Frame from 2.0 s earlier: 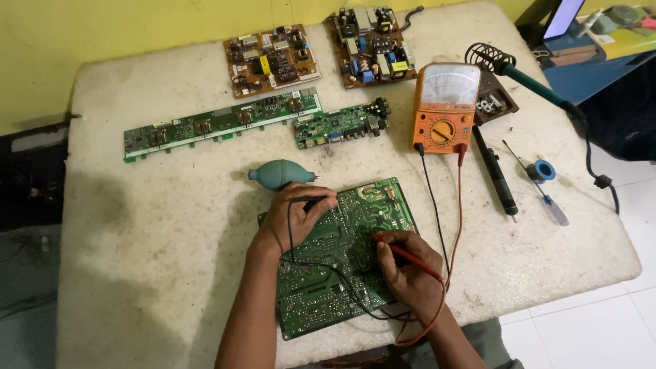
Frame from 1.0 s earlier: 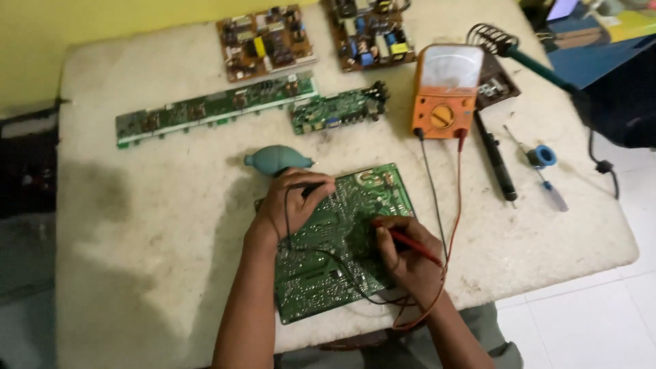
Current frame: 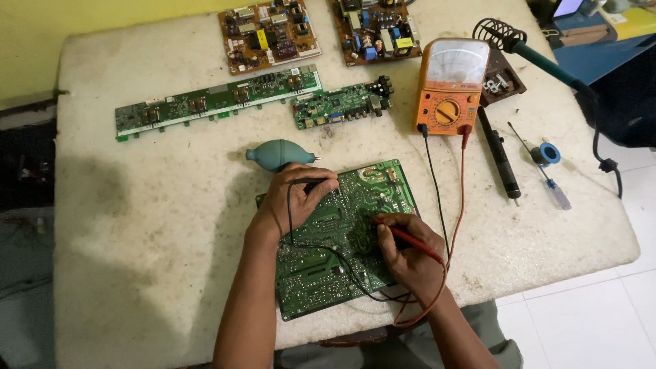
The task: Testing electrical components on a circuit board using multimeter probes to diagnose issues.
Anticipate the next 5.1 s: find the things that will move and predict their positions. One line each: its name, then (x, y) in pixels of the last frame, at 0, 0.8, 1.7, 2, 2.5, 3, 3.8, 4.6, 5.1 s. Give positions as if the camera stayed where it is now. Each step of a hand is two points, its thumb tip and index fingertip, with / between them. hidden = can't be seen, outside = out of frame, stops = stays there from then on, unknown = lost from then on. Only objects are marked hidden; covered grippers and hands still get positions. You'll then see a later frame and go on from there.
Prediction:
right hand: (381, 225)/(385, 222) (378, 226)/(382, 223) (384, 228)/(383, 222) (382, 229)/(383, 223) (382, 228)/(383, 222) (373, 222)/(374, 215) (380, 228)/(377, 217) stops

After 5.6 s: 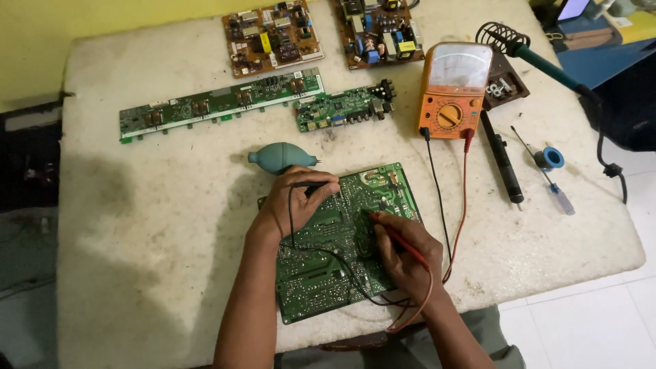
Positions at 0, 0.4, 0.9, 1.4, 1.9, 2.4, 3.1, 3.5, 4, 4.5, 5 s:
red multimeter probe: (403, 243) (402, 244) (416, 256) (414, 255) (415, 254) (415, 254) (417, 254) (418, 255) stops
right hand: (375, 227)/(377, 218) (375, 227)/(376, 218) (383, 241)/(386, 240) (383, 241)/(384, 239) (384, 239)/(387, 238) (384, 237)/(386, 238) (387, 241)/(387, 241) (385, 242)/(385, 242) (386, 240)/(389, 241) (383, 242)/(386, 241) (388, 244)/(388, 245)

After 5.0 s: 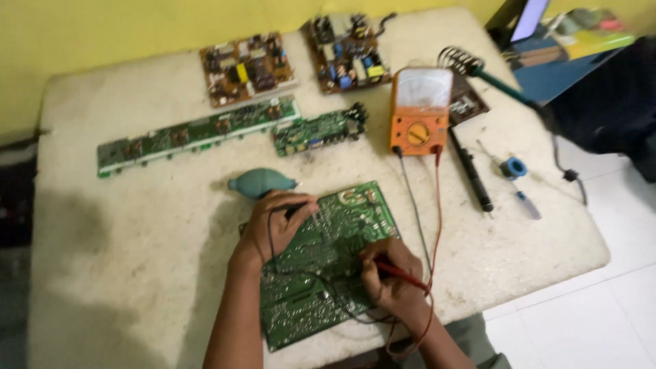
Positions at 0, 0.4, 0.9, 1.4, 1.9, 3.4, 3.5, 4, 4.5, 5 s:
large green circuit board: (329, 264) (329, 264) (329, 264) (329, 264) (325, 258) (327, 229) stops
black multimeter probe: (293, 206) (293, 207) (294, 205) (292, 205) (268, 202) (246, 283) (245, 285) (238, 278) (232, 271) (226, 264)
red multimeter probe: (397, 273) (398, 272) (396, 270) (396, 270) (417, 248) (413, 241) (414, 240) (414, 236) (417, 245) (413, 239)
left hand: (314, 209)/(315, 202) (314, 209)/(316, 203) (311, 203)/(316, 195) (310, 200)/(316, 194) (298, 200)/(299, 195) (253, 273)/(257, 262) (252, 271)/(258, 264) outside unknown
right hand: (367, 258)/(368, 260) (370, 259)/(369, 260) (363, 258)/(367, 257) (364, 258)/(367, 259) (396, 232)/(399, 217) (397, 212)/(406, 208) (395, 211)/(404, 208) (392, 211)/(402, 208) (393, 214)/(404, 211) (389, 209)/(400, 208)

